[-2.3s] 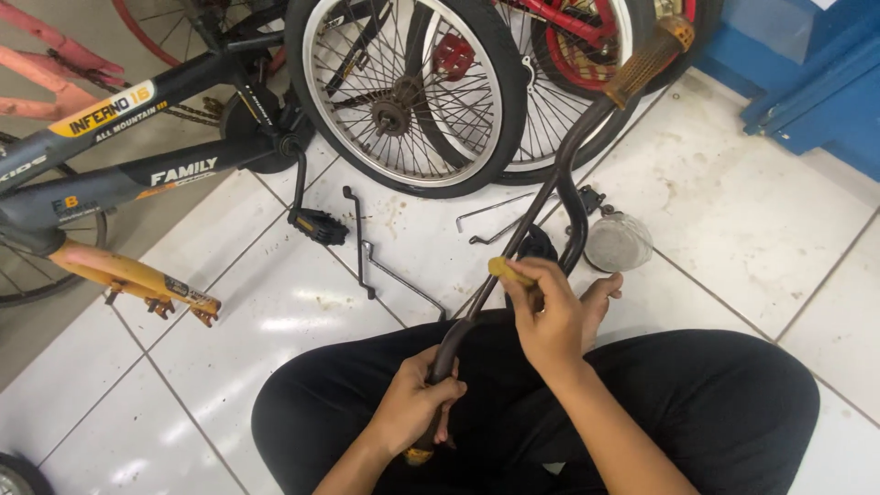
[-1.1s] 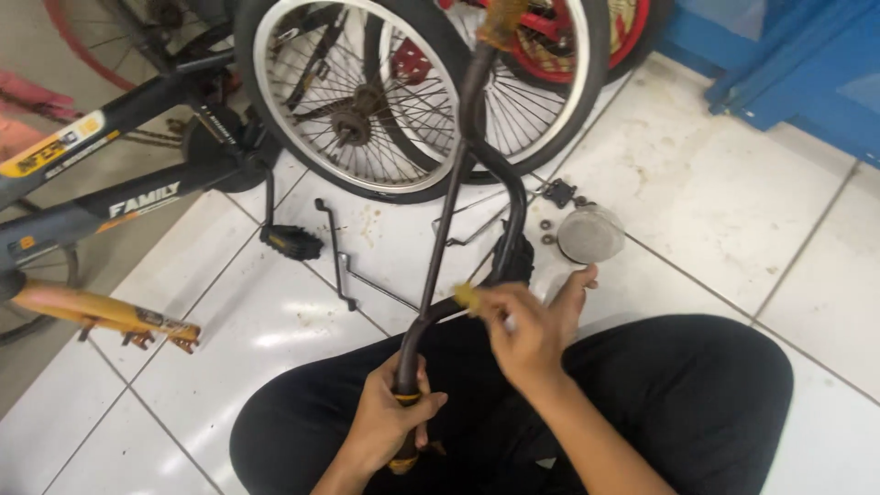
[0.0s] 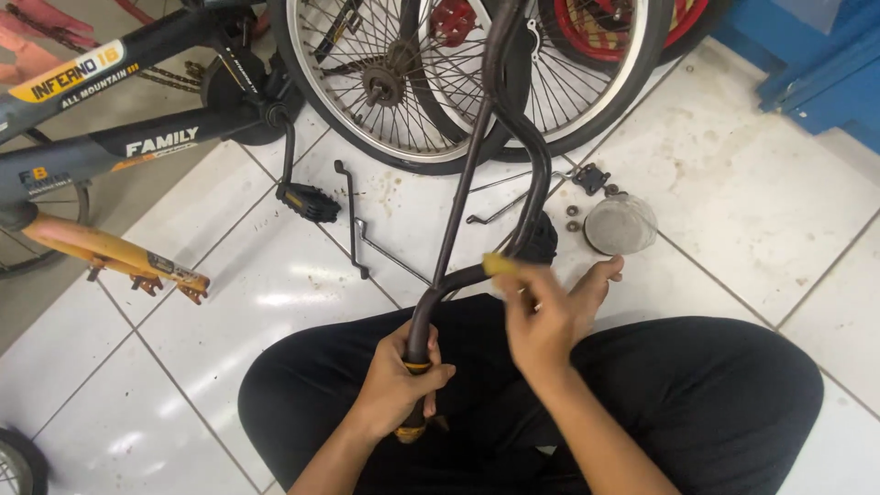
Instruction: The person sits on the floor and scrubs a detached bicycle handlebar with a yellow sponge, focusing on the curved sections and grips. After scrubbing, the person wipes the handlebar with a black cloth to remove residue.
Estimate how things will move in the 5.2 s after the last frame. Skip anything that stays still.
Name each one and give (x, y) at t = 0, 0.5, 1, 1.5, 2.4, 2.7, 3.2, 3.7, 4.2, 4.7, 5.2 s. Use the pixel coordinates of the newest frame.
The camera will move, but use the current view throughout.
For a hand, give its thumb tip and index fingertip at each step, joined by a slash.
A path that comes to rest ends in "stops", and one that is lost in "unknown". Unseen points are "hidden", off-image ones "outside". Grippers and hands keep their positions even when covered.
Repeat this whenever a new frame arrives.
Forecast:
dark bicycle handlebar with orange grips: (461, 197) (487, 205) (501, 210) (496, 208) (494, 207) (490, 203) (495, 208) (561, 250) (549, 255) (541, 230) (524, 228)
yellow sponge: (498, 265) (471, 281) (475, 284) (512, 264) (476, 292) (487, 283) (481, 295) (499, 319) (510, 314) (551, 267) (480, 316)
left hand: (456, 367)/(432, 352) (458, 372)/(439, 355) (458, 371)/(442, 355) (458, 373)/(440, 357) (460, 369)/(441, 354) (459, 370)/(438, 354) (461, 366)/(442, 354) (481, 391)/(458, 378) (492, 394)/(451, 414) (482, 356)/(444, 377) (475, 354)/(439, 379)
right hand: (502, 273)/(501, 277) (479, 294)/(475, 279) (484, 292)/(476, 274) (510, 271)/(505, 263) (486, 304)/(472, 284) (490, 298)/(482, 285) (495, 299)/(483, 291) (513, 320)/(499, 311) (527, 311)/(509, 305) (547, 277)/(565, 262) (483, 328)/(487, 316)

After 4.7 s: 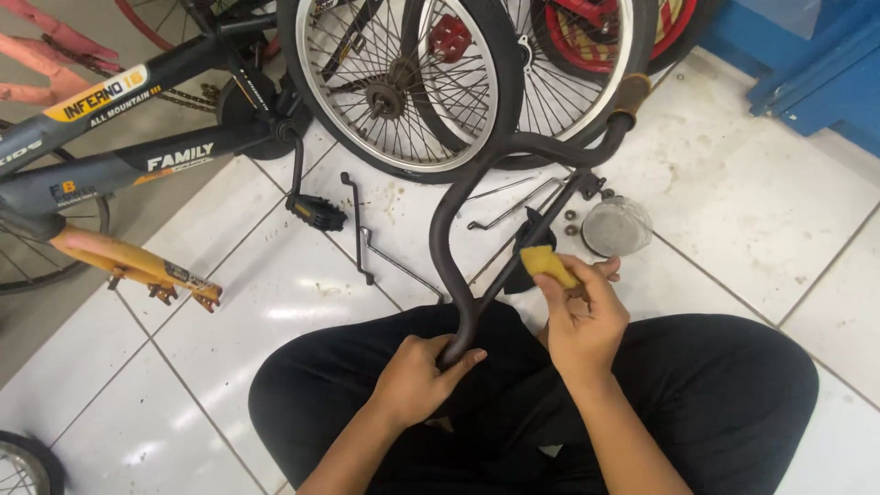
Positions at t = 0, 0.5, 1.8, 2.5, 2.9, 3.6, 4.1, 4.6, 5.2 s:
dark bicycle handlebar with orange grips: (536, 231) (519, 229) (577, 266) (560, 254) (552, 255) (549, 253) (529, 250) (529, 244) (546, 246)
yellow sponge: (546, 264) (478, 312) (485, 290) (477, 324) (485, 322) (483, 333) (478, 327) (476, 324) (510, 326)
left hand: (482, 353)/(446, 374) (476, 351)/(441, 376) (484, 372)/(462, 372) (488, 364)/(463, 364) (487, 362)/(456, 369) (483, 361)/(457, 363) (480, 357)/(458, 362) (478, 352)/(456, 354) (486, 364)/(463, 360)
right hand: (542, 274)/(559, 259) (481, 322)/(485, 311) (500, 296)/(479, 288) (507, 326)/(478, 320) (505, 325)/(483, 320) (513, 333)/(495, 323) (506, 330)/(493, 324) (490, 326)/(480, 319) (525, 322)/(512, 319)

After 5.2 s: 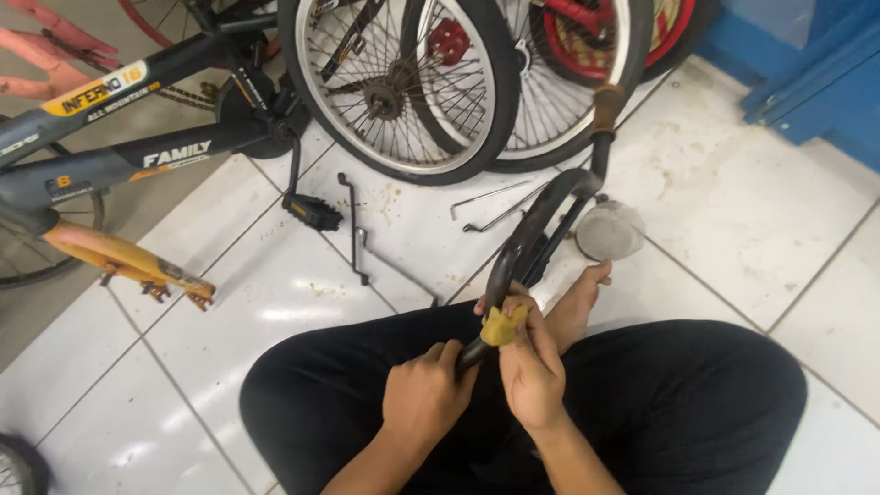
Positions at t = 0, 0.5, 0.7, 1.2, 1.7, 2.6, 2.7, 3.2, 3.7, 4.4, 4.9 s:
dark bicycle handlebar with orange grips: (539, 247) (555, 260) (556, 257) (531, 228) (514, 219) (514, 226) (511, 225) (532, 236) (526, 232) (525, 230) (515, 226)
yellow sponge: (502, 326) (540, 344) (545, 337) (574, 315) (529, 304) (470, 308) (454, 315) hidden hidden hidden (461, 340)
left hand: (478, 365)/(455, 360) (488, 424)/(454, 414) (498, 404)/(469, 399) (477, 357)/(449, 363) (476, 347)/(457, 346) (463, 344)/(445, 335) (455, 344)/(448, 351) (454, 350)/(446, 324) (452, 358)/(436, 296) (463, 353)/(438, 293) (449, 356)/(435, 292)
right hand: (516, 322)/(503, 318) (542, 343)/(545, 339) (554, 334)/(543, 326) (602, 319)/(586, 304) (523, 309)/(529, 310) (472, 324)/(456, 316) (467, 335)/(449, 323) (458, 346)/(443, 330) (454, 340)/(440, 328) (474, 325)/(462, 321) (457, 340)/(454, 332)

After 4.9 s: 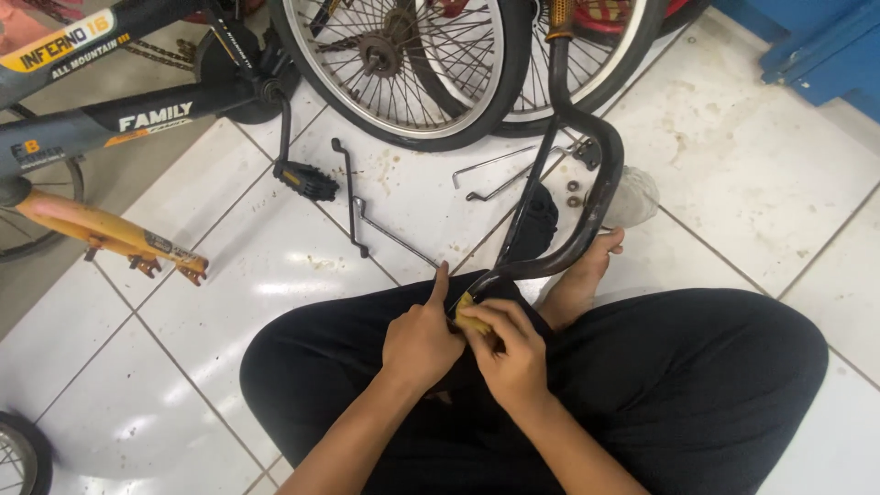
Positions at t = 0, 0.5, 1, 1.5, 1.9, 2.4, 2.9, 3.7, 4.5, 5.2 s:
dark bicycle handlebar with orange grips: (527, 195) (527, 191) (539, 196) (539, 194) (536, 193) (533, 191) (568, 196) (570, 205) (555, 233) (538, 240)
yellow sponge: (470, 315) (497, 299) (469, 297) (465, 316) (472, 327) (549, 288) (565, 287) (558, 291) hidden hidden
left hand: (457, 331)/(441, 266) (459, 329)/(443, 264) (459, 335)/(445, 265) (457, 334)/(448, 263) (456, 336)/(447, 264) (453, 329)/(443, 263) (439, 328)/(448, 259) (364, 301)/(397, 220) (361, 238)/(352, 168) (452, 215)/(474, 238)
right hand: (466, 315)/(463, 307) (490, 297)/(490, 297) (479, 321)/(472, 315) (466, 316)/(454, 313) (471, 322)/(458, 311) (568, 285)/(557, 264) (556, 293)/(547, 287) (517, 313)/(542, 284) (467, 302)/(500, 310) (456, 312)/(484, 309)

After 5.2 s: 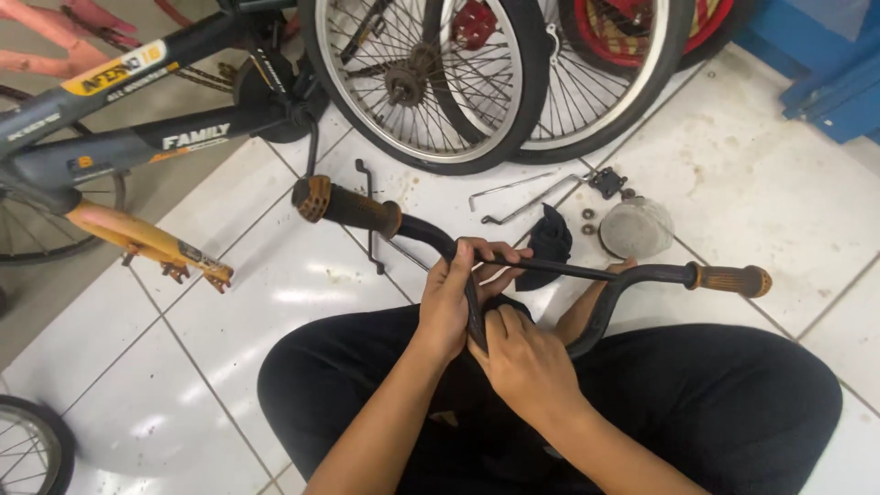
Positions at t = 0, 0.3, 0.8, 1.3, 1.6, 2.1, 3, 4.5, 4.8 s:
dark bicycle handlebar with orange grips: (550, 267) (523, 247) (458, 227) (482, 202) (503, 213) (434, 201) (411, 264) (450, 236) (462, 231)
yellow sponge: hidden hidden (532, 266) (527, 251) (552, 247) (615, 212) (606, 250) (546, 253) (542, 246)
left hand: (467, 240)/(488, 263) (451, 197)/(467, 223) (368, 103)/(389, 162) (461, 87)/(463, 130) (541, 123)/(504, 152) (559, 207)/(525, 208) (497, 280)/(476, 268) (531, 237)/(512, 231) (535, 226)/(518, 224)
right hand: (468, 333)/(496, 331) (470, 327)/(487, 282) (503, 274)/(516, 260) (508, 250)/(508, 235) (529, 245)/(531, 223) (636, 216)/(598, 190) (614, 257)/(611, 241) (546, 253)/(544, 237) (537, 249)/(545, 229)

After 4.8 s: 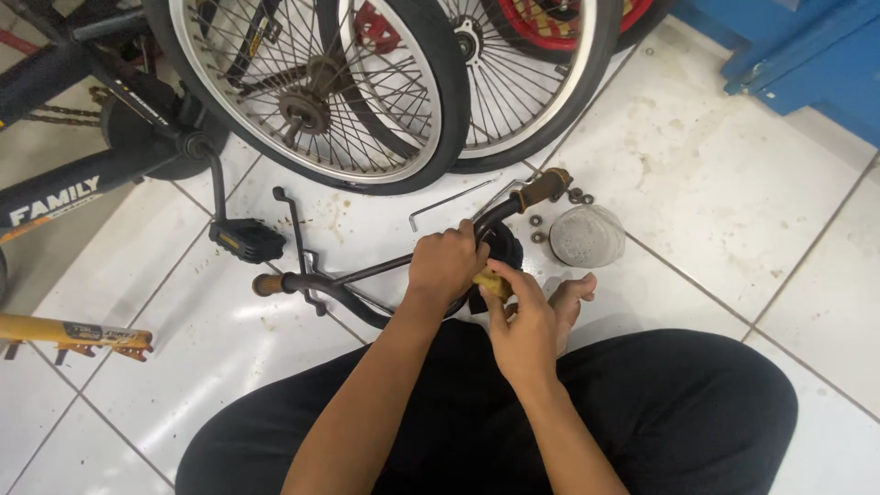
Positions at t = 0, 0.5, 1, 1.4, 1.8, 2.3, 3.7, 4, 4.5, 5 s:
dark bicycle handlebar with orange grips: (407, 260) (406, 255) (414, 253) (415, 251) (428, 252) (425, 255) (422, 253) (428, 254) (427, 252) (412, 258)
yellow sponge: (491, 282) (488, 282) (455, 265) (429, 251) (417, 268) (433, 246) (455, 219) (393, 270) (403, 264) (414, 243)
left hand: (486, 245)/(467, 244) (487, 235)/(463, 236) (368, 286)/(364, 266) (375, 278)/(383, 267) (386, 277)/(393, 262) (384, 280)/(394, 263) (369, 295)/(394, 256) (346, 291)/(355, 272) (343, 283)/(346, 283) (341, 283)/(346, 289)
right hand: (486, 286)/(492, 263) (490, 287)/(493, 264) (455, 278)/(458, 253) (439, 262)/(432, 246) (424, 280)/(414, 263) (439, 253)/(431, 246) (463, 231)/(453, 223) (406, 274)/(392, 267) (400, 269)/(396, 265) (419, 254)/(414, 243)

